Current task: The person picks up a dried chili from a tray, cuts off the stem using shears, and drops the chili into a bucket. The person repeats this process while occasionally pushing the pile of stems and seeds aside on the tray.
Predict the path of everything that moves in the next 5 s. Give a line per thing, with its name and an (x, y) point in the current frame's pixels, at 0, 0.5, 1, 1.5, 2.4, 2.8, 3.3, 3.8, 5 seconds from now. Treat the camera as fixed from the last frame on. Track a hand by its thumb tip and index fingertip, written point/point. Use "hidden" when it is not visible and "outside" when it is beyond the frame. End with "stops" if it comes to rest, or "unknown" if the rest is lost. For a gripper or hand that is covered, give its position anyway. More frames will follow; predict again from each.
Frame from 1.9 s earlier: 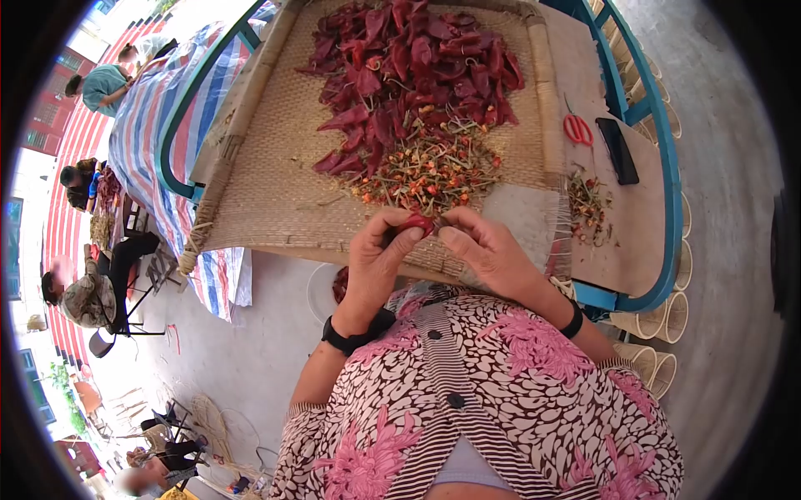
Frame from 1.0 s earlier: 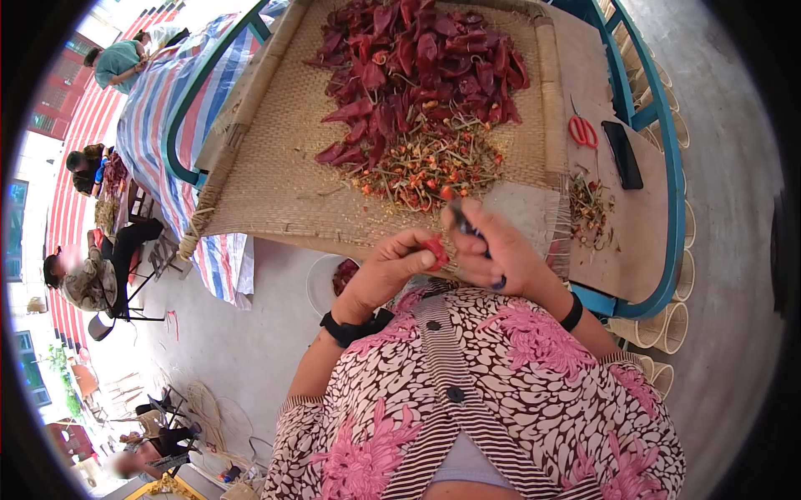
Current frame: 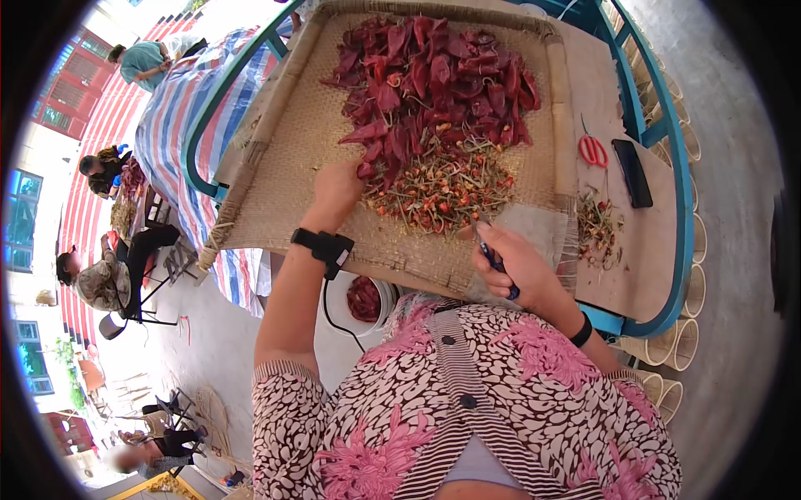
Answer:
blue-handled shears: (492, 256) (459, 227) (459, 236) (474, 261) (513, 222) (497, 233) (500, 243) (457, 228) (458, 237)
dried red chili: (401, 233) (381, 214) (399, 234) (412, 252) (404, 268) (332, 172) (354, 173) (393, 225) (391, 234)
dried red chili: (365, 169) (401, 203) (419, 226) (433, 231) (421, 262) hidden hidden hidden hidden
dried red chili: (348, 173) (348, 173) (348, 173) (348, 173) (348, 173) (350, 173) (372, 175) (414, 219) (417, 231)
left hand: (361, 179)/(360, 166) (410, 212)/(411, 205) (425, 232)/(424, 222) (434, 242)/(432, 231) (428, 267)/(430, 261) (344, 185)/(335, 182) (378, 183)/(376, 173) (425, 225)/(418, 218) (425, 237)/(424, 231)
right hand: (487, 225)/(465, 237) (454, 237)/(454, 224) (451, 246)/(451, 225) (458, 235)/(455, 254) (514, 194)/(492, 205) (495, 204)/(473, 210) (497, 212)/(472, 213) (448, 239)/(452, 205) (449, 245)/(459, 236)

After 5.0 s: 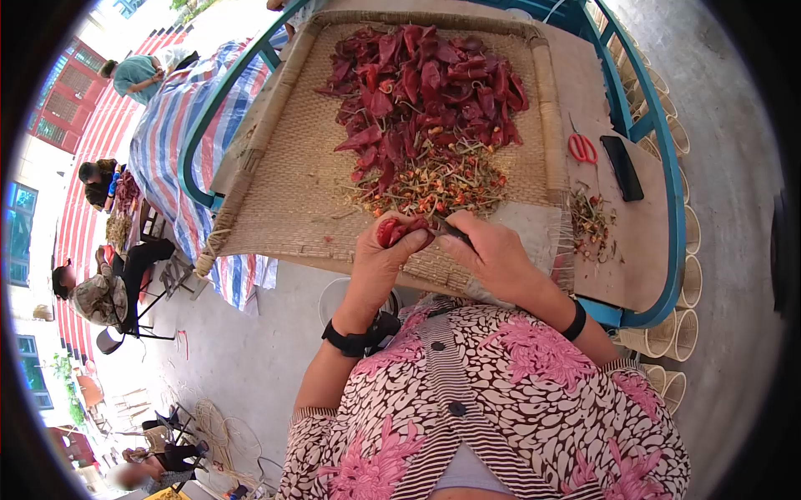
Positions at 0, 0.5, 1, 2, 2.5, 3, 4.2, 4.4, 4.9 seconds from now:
blue-handled shears: (454, 232) (461, 227) (452, 225) (499, 226) (504, 242) (455, 208) (465, 223) (463, 221) (471, 240)
dried red chili: (389, 232) (400, 225) (431, 248) (326, 159) (345, 171) (365, 184) (401, 226) (411, 233) (401, 234)
dried red chili: (414, 227) (427, 221) (437, 229) hidden hidden hidden hidden hidden hidden
bunch of dried red chilies: hidden hidden hidden hidden (373, 135) (392, 179) (421, 218) (429, 223) (429, 216)
left hand: (422, 234)/(421, 228) (433, 230)/(431, 223) (435, 232)/(435, 226) (354, 162)/(333, 158) (364, 145)/(366, 131) (400, 191)/(394, 177) (425, 219)/(422, 206) (428, 225)/(426, 209) (432, 225)/(426, 213)
right hand: (446, 239)/(455, 232) (456, 234)/(463, 232) (452, 229)/(456, 238) (496, 192)/(469, 204) (492, 208)/(477, 220) (457, 218)/(450, 211) (455, 227)/(459, 211) (454, 226)/(455, 219) (462, 213)/(454, 234)

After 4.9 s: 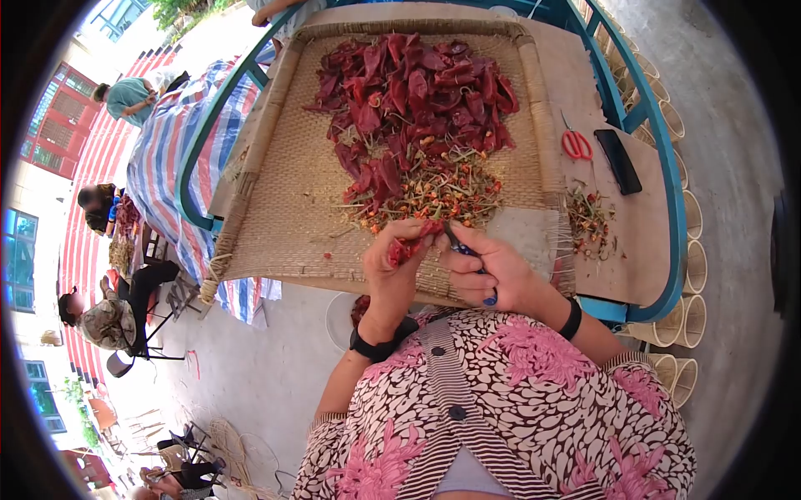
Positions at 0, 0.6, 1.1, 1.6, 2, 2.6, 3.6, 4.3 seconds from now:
blue-handled shears: (467, 254) (456, 235) (451, 229) (465, 258) (459, 238) (461, 255) (452, 256) (474, 282)
dried red chili: (397, 252) (389, 244) (401, 246) (393, 254) (370, 247) (375, 256) (392, 257) (385, 252)
bunch of dried red chilies: (423, 232) (409, 236) (419, 233) (422, 239) (401, 257) (408, 269) (420, 261) (416, 265)
left hand: (427, 241)/(420, 229) (419, 237)/(415, 223) (429, 239)/(426, 229) (426, 243)/(420, 236) (401, 241)/(400, 231) (409, 255)/(406, 241) (421, 250)/(422, 243) (419, 261)/(421, 248)
right hand: (456, 227)/(449, 249) (444, 245)/(450, 229) (444, 240)/(447, 232) (456, 228)/(453, 253) (450, 248)/(448, 244) (449, 268)/(454, 249) (448, 267)/(454, 247) (454, 259)/(443, 277)

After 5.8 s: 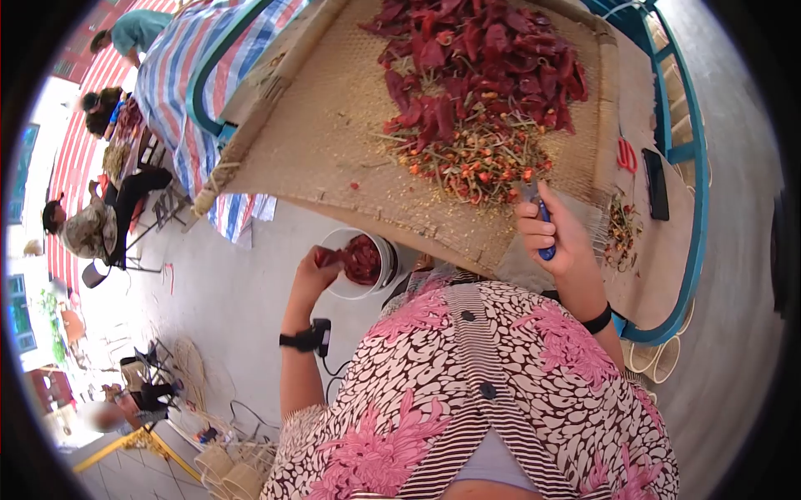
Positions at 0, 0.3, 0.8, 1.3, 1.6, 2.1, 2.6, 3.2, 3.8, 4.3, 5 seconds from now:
blue-handled shears: (542, 216) (543, 215) (537, 224) (542, 224) (528, 199) (506, 214) (510, 221) (500, 224) (512, 212) (516, 238) (533, 219)
dried red chili: (324, 259) (351, 263) hidden hidden hidden hidden hidden hidden hidden hidden hidden
bunch of dried red chilies: (335, 259) (358, 260) hidden hidden hidden hidden hidden hidden hidden hidden hidden
dried red chili: hidden hidden (424, 135) (441, 109) (471, 160) (472, 192) (474, 196) (473, 210) (481, 198) (481, 203) (385, 143)
left hand: (342, 264)/(334, 258) (351, 268)/(328, 249) (437, 155)/(422, 143) (450, 120)/(447, 105) (468, 167)/(473, 154) (455, 195)/(463, 186) (463, 201)/(470, 190) (460, 213)/(468, 204) (489, 207)/(486, 208) (471, 197)/(477, 198) (394, 146)/(387, 135)
right hand: (543, 183)/(518, 190) (542, 182)/(515, 188) (541, 190)/(518, 195) (546, 190)/(520, 196) (521, 208)/(518, 183) (501, 228)/(504, 196) (503, 231)/(502, 204) (495, 236)/(496, 212) (509, 223)/(517, 196) (520, 213)/(498, 228) (529, 194)/(503, 197)

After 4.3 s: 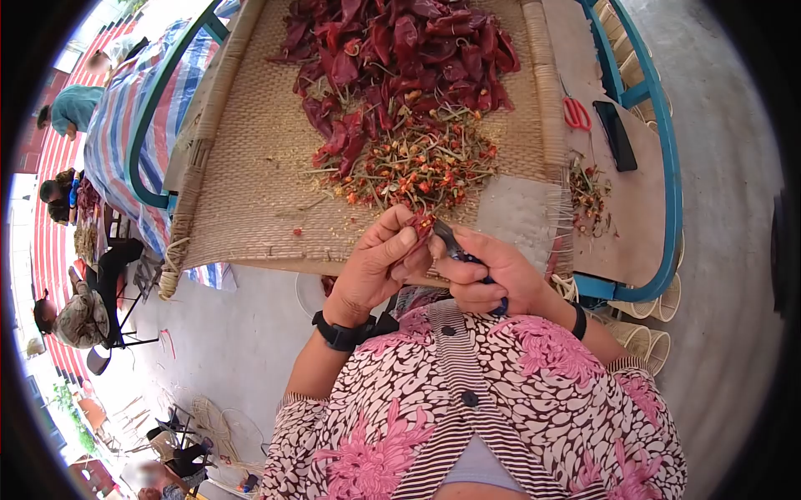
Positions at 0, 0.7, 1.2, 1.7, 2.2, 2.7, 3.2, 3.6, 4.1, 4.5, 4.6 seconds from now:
blue-handled shears: (463, 257) (484, 219) (475, 230) (447, 204) (442, 214) (440, 214) (455, 240) (440, 222) (434, 227) (479, 227) (491, 219)
dried red chili: (419, 229) (313, 185) (350, 142) (383, 218) (382, 218) (391, 226) (388, 228) (368, 231) (400, 252) (405, 262) (395, 261)
dried red chili: hidden hidden (358, 128) (405, 200) (400, 200) (404, 210) (412, 207) (392, 214) (409, 237) (422, 240) (411, 242)
left hand: (407, 225)/(414, 225) (322, 185)/(313, 176) (362, 147)/(353, 133) (407, 213)/(408, 199) (403, 213)/(398, 202) (405, 226)/(403, 204) (414, 219)/(415, 213) (395, 222)/(399, 216) (404, 244)/(410, 226) (408, 253)/(420, 241) (399, 253)/(408, 242)
right hand: (462, 228)/(441, 252) (475, 193)/(447, 206) (468, 195)/(440, 202) (435, 213)/(433, 188) (431, 227)/(435, 197) (432, 227)/(431, 205) (447, 209)/(432, 233) (442, 222)/(436, 231) (428, 236)/(433, 231) (474, 190)/(456, 211) (489, 181)/(468, 198)

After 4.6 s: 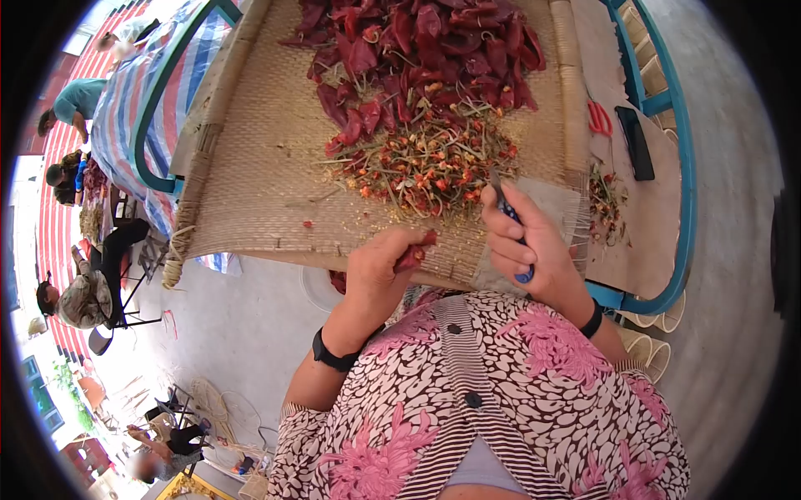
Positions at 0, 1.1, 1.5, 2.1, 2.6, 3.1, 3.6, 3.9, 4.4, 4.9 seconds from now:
blue-handled shears: (511, 221) (507, 231) (504, 228) (464, 227) (455, 224) (457, 225) (448, 236) (463, 233) (489, 228) (515, 223)
dried red chili: (409, 257) hidden hidden (372, 220) (377, 225) (392, 230) (403, 250) (398, 253) (400, 242) (403, 270)
dried red chili: hidden (346, 94) (338, 115) (409, 211) (407, 216) (419, 219) (427, 238) (430, 238) (426, 233) (422, 264)
left hand: (414, 250)/(425, 240) (328, 133)/(351, 121) (332, 123)/(338, 107) (417, 229)/(401, 211) (414, 226)/(410, 201) (425, 230)/(419, 212) (423, 248)/(427, 231) (429, 255)/(425, 233) (429, 242)/(428, 226) (424, 266)/(427, 251)
right hand: (511, 182)/(489, 199) (495, 203)/(471, 207) (490, 200)/(470, 207) (450, 245)/(454, 204) (449, 240)/(450, 205) (451, 239)/(455, 208) (449, 244)/(442, 249) (455, 242)/(448, 259) (457, 240)/(452, 265) (520, 182)/(498, 200)

